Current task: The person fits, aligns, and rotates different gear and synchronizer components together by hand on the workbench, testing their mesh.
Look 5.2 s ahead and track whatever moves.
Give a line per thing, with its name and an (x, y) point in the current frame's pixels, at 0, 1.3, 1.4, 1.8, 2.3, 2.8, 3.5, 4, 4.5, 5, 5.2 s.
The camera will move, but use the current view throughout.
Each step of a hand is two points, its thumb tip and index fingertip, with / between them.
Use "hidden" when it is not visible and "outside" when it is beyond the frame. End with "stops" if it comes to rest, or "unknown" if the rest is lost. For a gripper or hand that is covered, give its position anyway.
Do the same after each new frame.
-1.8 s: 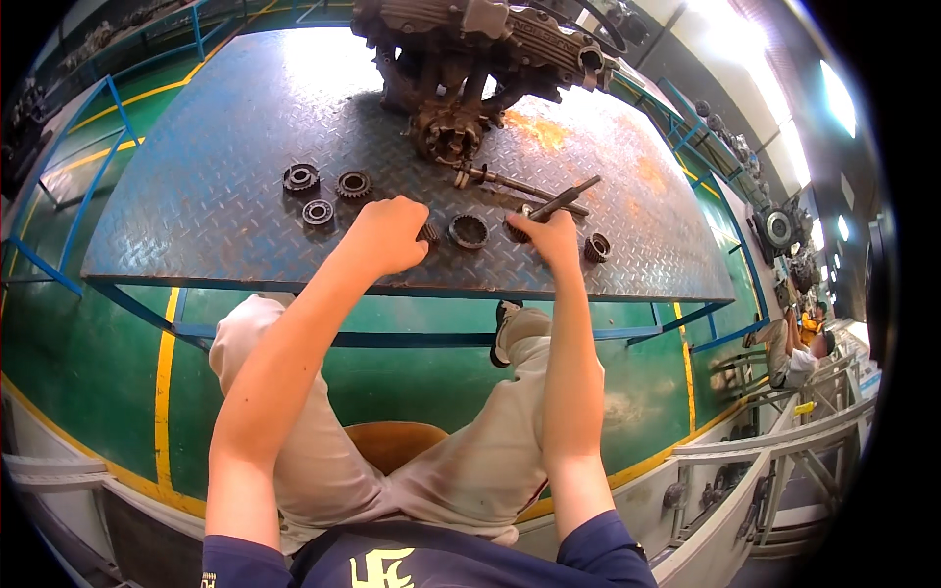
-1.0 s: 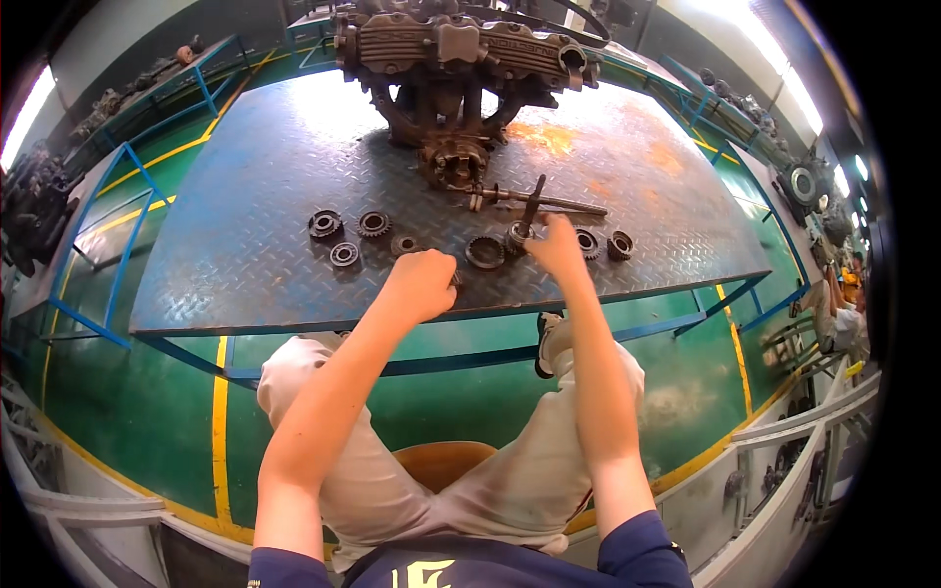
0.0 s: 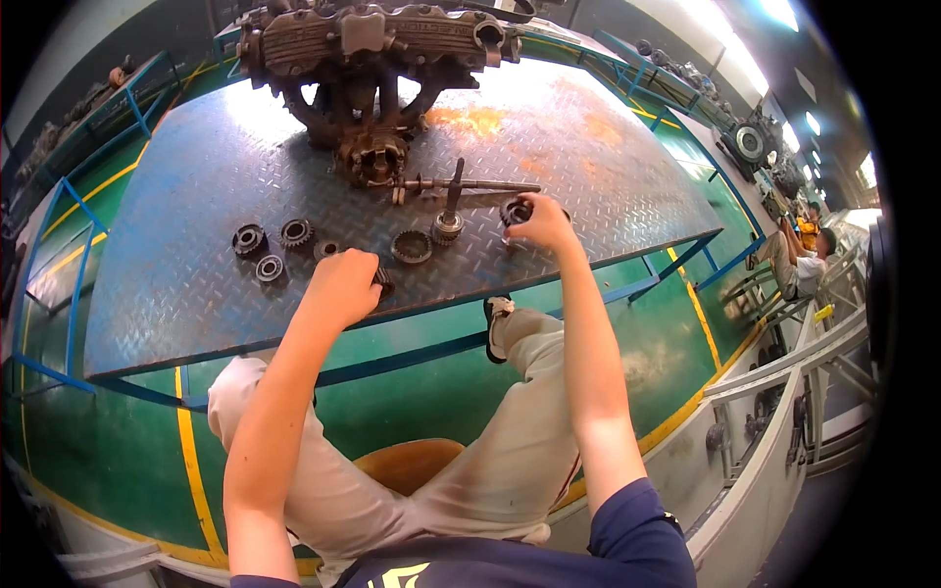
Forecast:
long shaft with gear end: (451, 206) (451, 206) (451, 206) (451, 206) (451, 206) (451, 206) (461, 201) (466, 188) (477, 209) (477, 208) (502, 179)
wide dark toothed gear ring: (379, 276) (380, 278) (380, 279) (382, 278) (380, 282) (355, 266) (231, 223) (223, 239) (226, 243) (257, 238) (250, 234)
gear with synchronizer cone: (516, 215) (552, 219) (554, 225) (556, 221) (545, 209) (514, 218) stops
thin synchronizer ring: (516, 209) (552, 207) (563, 201) (558, 214) hidden hidden hidden hidden hidden hidden hidden
left hand: (375, 286)/(365, 277) (374, 293)/(367, 276) (374, 293)/(367, 276) (375, 293)/(369, 276) (373, 295)/(366, 278) (350, 280)/(341, 262) (230, 225)/(221, 220) (225, 243)/(216, 238) (227, 245)/(218, 239) (260, 242)/(245, 243) (253, 239)/(237, 237)
right hand: (507, 232)/(520, 200) (549, 228)/(550, 193) (555, 216)/(561, 183) (544, 233)/(556, 204) (535, 227)/(543, 195) (505, 228)/(514, 201) (452, 196)/(467, 197) (459, 179)/(477, 186) (479, 179)/(487, 193) (476, 183)/(480, 199) (496, 168)/(505, 181)

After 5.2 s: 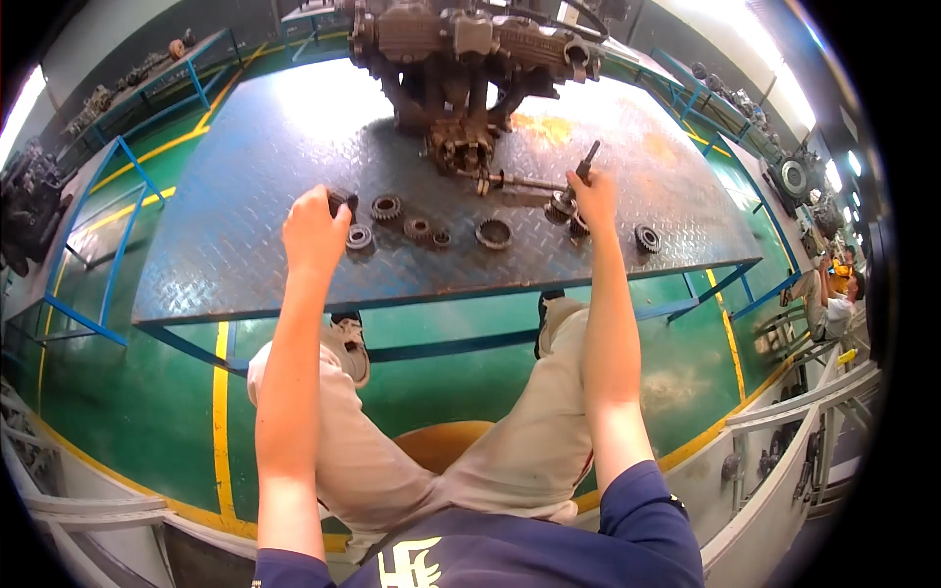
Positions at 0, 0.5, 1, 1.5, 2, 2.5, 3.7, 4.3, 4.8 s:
long shaft with gear end: (573, 185) (548, 200) stops
wide dark toothed gear ring: (341, 204) (303, 175) (285, 172) (269, 189) (293, 198) (353, 208) (471, 208) (413, 184) (299, 215)
small flat brownish gear: (418, 228) (418, 228) (418, 228) (416, 227) (436, 212) hidden hidden (440, 217) (440, 217)
small dark sleeve gear: (441, 240) (441, 240) (441, 240) (441, 240) (441, 240) (441, 240) (509, 212) (566, 225) (560, 258)
left hand: (344, 209)/(327, 206) (305, 189)/(291, 172) (283, 184)/(267, 167) (270, 195)/(255, 183) (288, 201)/(277, 190) (344, 202)/(346, 200) (464, 203)/(468, 203) (413, 185)/(404, 167) (299, 206)/(293, 202)
right hand: (565, 175)/(572, 188) (537, 193)/(548, 197) (552, 209)/(571, 208) (413, 245)/(420, 212) (428, 227)/(445, 213) (431, 251)/(432, 230) (485, 230)/(487, 206) (545, 233)/(549, 220) (545, 270)/(544, 254)

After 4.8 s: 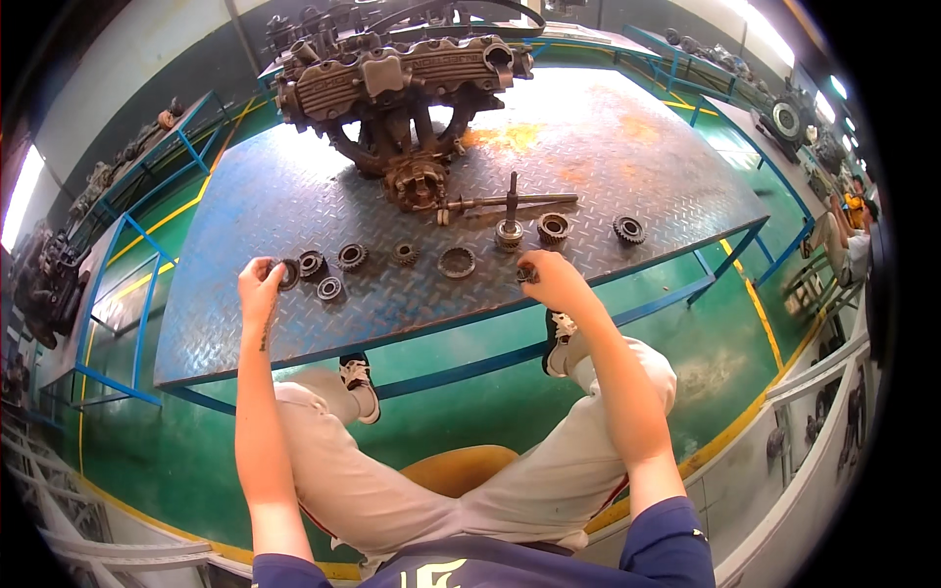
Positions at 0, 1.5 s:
wide dark toothed gear ring: (282, 273) (438, 265)
small dark sleeve gear: (526, 273) (499, 257)
left hand: (280, 266)/(276, 262) (427, 272)/(426, 267)
right hand: (525, 286)/(522, 269) (506, 270)/(507, 248)

